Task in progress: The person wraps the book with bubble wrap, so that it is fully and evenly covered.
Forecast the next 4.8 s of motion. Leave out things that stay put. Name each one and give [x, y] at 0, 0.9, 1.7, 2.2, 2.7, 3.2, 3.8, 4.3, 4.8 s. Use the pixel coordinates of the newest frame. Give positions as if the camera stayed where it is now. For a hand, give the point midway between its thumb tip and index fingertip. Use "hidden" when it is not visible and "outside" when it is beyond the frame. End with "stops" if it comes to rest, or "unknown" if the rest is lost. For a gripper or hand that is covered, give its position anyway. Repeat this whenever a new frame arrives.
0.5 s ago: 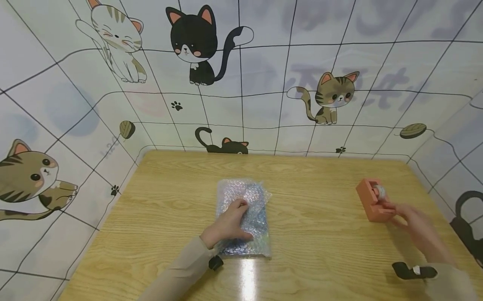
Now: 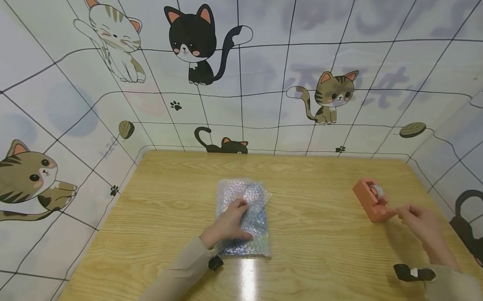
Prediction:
piece of clear tape: [392, 208] [385, 216] [380, 220] [378, 225] [347, 213] [296, 205] [262, 210] [255, 211] [253, 213]
right hand: [401, 213] [395, 225] [389, 222] [384, 228] [351, 208] [298, 202] [266, 212] [261, 215] [259, 218]

